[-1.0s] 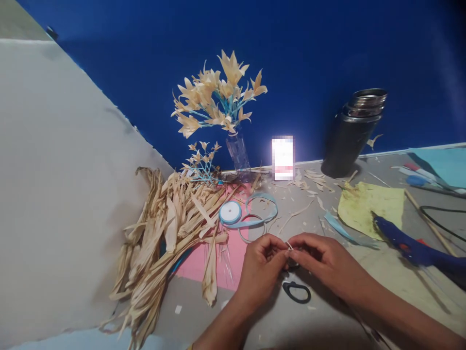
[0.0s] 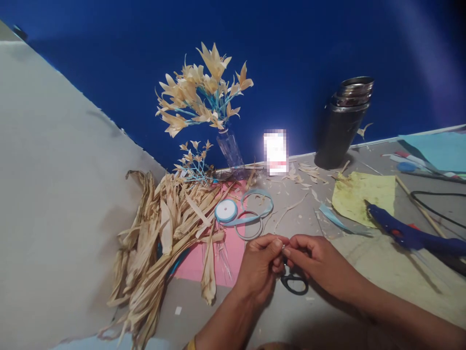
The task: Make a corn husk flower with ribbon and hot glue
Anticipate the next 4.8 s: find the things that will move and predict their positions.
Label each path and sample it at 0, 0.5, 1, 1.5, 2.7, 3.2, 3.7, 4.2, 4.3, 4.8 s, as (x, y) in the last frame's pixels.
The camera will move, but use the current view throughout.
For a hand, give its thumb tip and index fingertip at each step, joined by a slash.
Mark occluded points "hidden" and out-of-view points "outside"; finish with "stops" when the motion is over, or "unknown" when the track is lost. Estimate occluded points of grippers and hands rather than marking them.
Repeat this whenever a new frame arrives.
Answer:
corn husk flower center: (283, 247) (281, 248) (284, 244) (285, 248) (291, 252) (295, 254) (294, 251) (295, 233) (298, 228) (300, 234)
left hand: (286, 240)/(287, 244) (287, 244)/(276, 256) (291, 247)/(291, 237) (288, 244)/(288, 244) (285, 250)/(291, 263) (291, 257)/(297, 251) (290, 252)/(295, 261) (302, 233)/(293, 240) (307, 233)/(297, 243) (307, 233)/(301, 240)
right hand: (280, 249)/(291, 266) (281, 255)/(283, 264) (284, 249)/(291, 260) (284, 254)/(290, 263) (299, 256)/(302, 267) (303, 258)/(307, 266) (298, 253)/(300, 261) (300, 227)/(295, 230) (298, 229)/(294, 231) (298, 231)/(304, 241)

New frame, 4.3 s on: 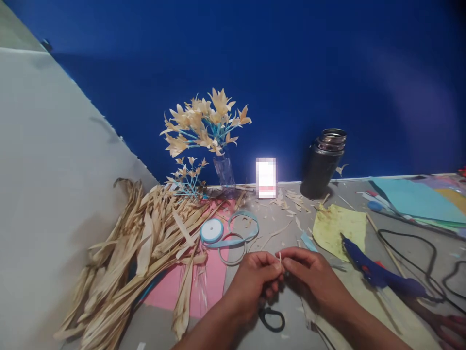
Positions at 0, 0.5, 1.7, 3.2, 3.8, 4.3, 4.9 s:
blue hot glue gun: (373, 271) (373, 271) (373, 271) (373, 271) (369, 266) (408, 246) (374, 259)
corn husk flower center: (280, 259) (282, 265) (265, 247) (275, 250) (316, 232) (320, 238) (316, 228)
left hand: (288, 265)/(279, 274) (288, 265)/(282, 271) (271, 248)/(264, 254) (277, 250)/(270, 251) (317, 230)/(316, 233) (315, 238)/(318, 238) (319, 224)/(313, 225)
right hand: (280, 260)/(277, 261) (280, 262)/(285, 272) (292, 200)/(295, 200) (319, 250)/(314, 252) (396, 284)/(371, 257) (411, 273)/(393, 254) (364, 272)/(363, 269)

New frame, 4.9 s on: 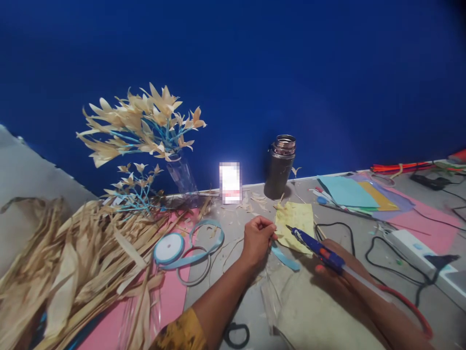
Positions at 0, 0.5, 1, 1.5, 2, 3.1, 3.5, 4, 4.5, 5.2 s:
blue hot glue gun: (320, 253) (317, 257) (312, 259) (315, 257) (316, 253) (314, 264) stops
corn husk flower center: (276, 230) (277, 229) (278, 227) (279, 228) (281, 227) (295, 235) (296, 237) (296, 236) (299, 238) (305, 243)
corn husk petal: hidden hidden hidden hidden hidden (307, 234) (300, 231) (298, 231) (305, 241) (306, 242)
left hand: (278, 226)/(273, 228) (280, 225)/(273, 228) (281, 224)/(273, 227) (280, 224)/(275, 227) (284, 225)/(276, 228) (300, 237)/(290, 236) (304, 239)/(294, 238) (303, 239)/(293, 240) (299, 239)/(296, 241) (309, 248)/(302, 245)
right hand: (314, 266)/(315, 262) (308, 260)/(314, 262) (313, 259)/(313, 261) (317, 258)/(313, 256) (331, 263)/(316, 249) (308, 225)/(307, 230) (301, 228)/(302, 232) (299, 231)/(299, 234) (311, 244)/(310, 239) (316, 244)/(315, 248)

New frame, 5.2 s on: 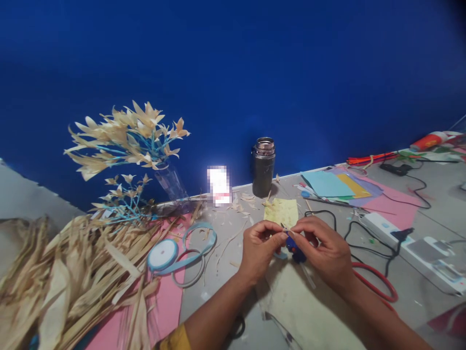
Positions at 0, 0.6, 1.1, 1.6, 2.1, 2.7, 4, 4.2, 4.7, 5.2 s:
corn husk flower center: (285, 231) (275, 242) (254, 254) (228, 272) (236, 275) (239, 276) (241, 277) (235, 282) (229, 284) (222, 284)
corn husk petal: (285, 230) (269, 239) (254, 243) (231, 263) (239, 265) (243, 263) (245, 264) (239, 270) (231, 272) (223, 272)
left hand: (288, 235)/(283, 234) (282, 244)/(276, 243) (257, 255)/(256, 262) (230, 265)/(229, 278) (232, 274)/(239, 280) (225, 270)/(226, 274) (231, 278)/(237, 272) (234, 280)/(235, 280) (232, 283)/(229, 283) (218, 287)/(225, 281)
right hand: (294, 231)/(292, 235) (294, 244)/(294, 249) (279, 256)/(278, 263) (249, 268)/(246, 271) (237, 263)/(242, 277) (240, 259)/(246, 272) (243, 262)/(247, 276) (240, 268)/(243, 283) (262, 253)/(265, 258) (262, 223)/(263, 227)

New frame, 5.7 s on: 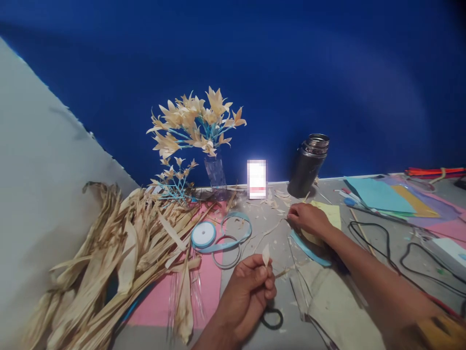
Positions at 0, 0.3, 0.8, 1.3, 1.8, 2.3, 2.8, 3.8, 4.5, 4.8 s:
blue hot glue gun: (342, 266) (342, 266) (342, 266) (345, 256) (341, 255) (345, 255) (350, 254) (345, 258) (343, 251) (350, 257)
corn husk flower center: (266, 265) (265, 257) (282, 263) (291, 249) (305, 227) (304, 225) (308, 223) (309, 223) (319, 227) (323, 230)
corn husk petal: (266, 255) (264, 247) (279, 251) (289, 238) (307, 219) (304, 217) (308, 214) (308, 214) (317, 217) (321, 221)
corn husk petal: hidden (293, 241) (291, 268) (299, 252) hidden hidden hidden hidden hidden (326, 237)
left hand: (271, 271)/(267, 264) (273, 260)/(266, 263) (293, 261)/(280, 264) (295, 248)/(286, 251) (306, 226)/(305, 228) (303, 225)/(303, 226) (312, 223)/(306, 224) (315, 222)/(306, 224) (326, 225)/(313, 226) (331, 228)/(319, 229)
right hand: (290, 215)/(291, 220) (294, 241)/(292, 245) (303, 271)/(290, 261) (354, 259)/(338, 245) (358, 267)/(339, 250) unknown

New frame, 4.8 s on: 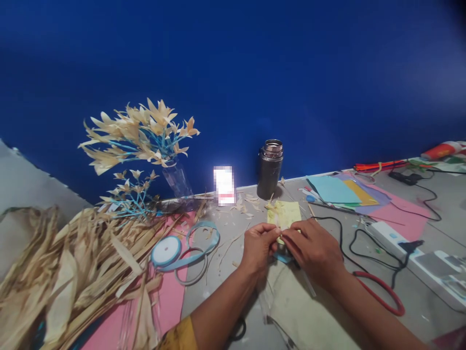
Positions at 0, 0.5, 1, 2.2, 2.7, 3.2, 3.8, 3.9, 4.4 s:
corn husk flower center: (280, 231) (287, 236) (287, 237) (248, 272) (248, 277) (245, 280) (252, 285) stops
corn husk petal: (277, 223) (285, 228) (285, 231) (251, 276) (250, 282) (243, 277) (256, 293) (257, 293) (259, 299)
corn husk petal: (281, 238) (296, 232) (294, 236) (254, 263) (257, 269) (251, 274) (261, 279) stops
left hand: (284, 229)/(278, 231) (292, 234)/(286, 236) (292, 236)/(287, 238) (252, 271)/(252, 272) (251, 272)/(255, 278) (249, 270)/(252, 283) (257, 285)/(256, 290) stops
right hand: (286, 235)/(284, 239) (299, 225)/(298, 230) (298, 229)/(296, 234) (256, 276)/(253, 280) (258, 273)/(257, 281) (256, 277)/(257, 284) (267, 278)/(263, 287) (269, 279)/(264, 288) (284, 262)/(284, 269)

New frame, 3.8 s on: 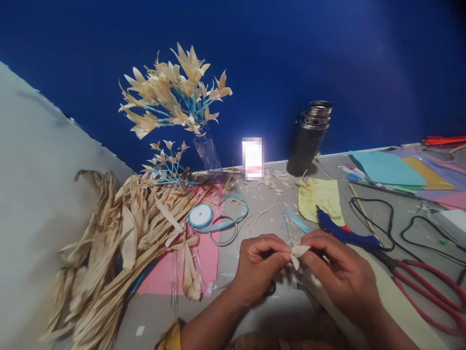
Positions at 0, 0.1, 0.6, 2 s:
corn husk flower center: (291, 254) (290, 254) (290, 255) (265, 229)
corn husk petal: (295, 262) (296, 262) (297, 267) (264, 222)
corn husk petal: (300, 250) (299, 249) (299, 250) (267, 220)
left hand: (298, 255)/(294, 259) (298, 255)/(294, 259) (294, 256)/(291, 261) (267, 228)/(266, 236)
right hand: (307, 250)/(302, 257) (310, 251)/(304, 258) (327, 237)/(324, 244) (281, 185)/(281, 179)

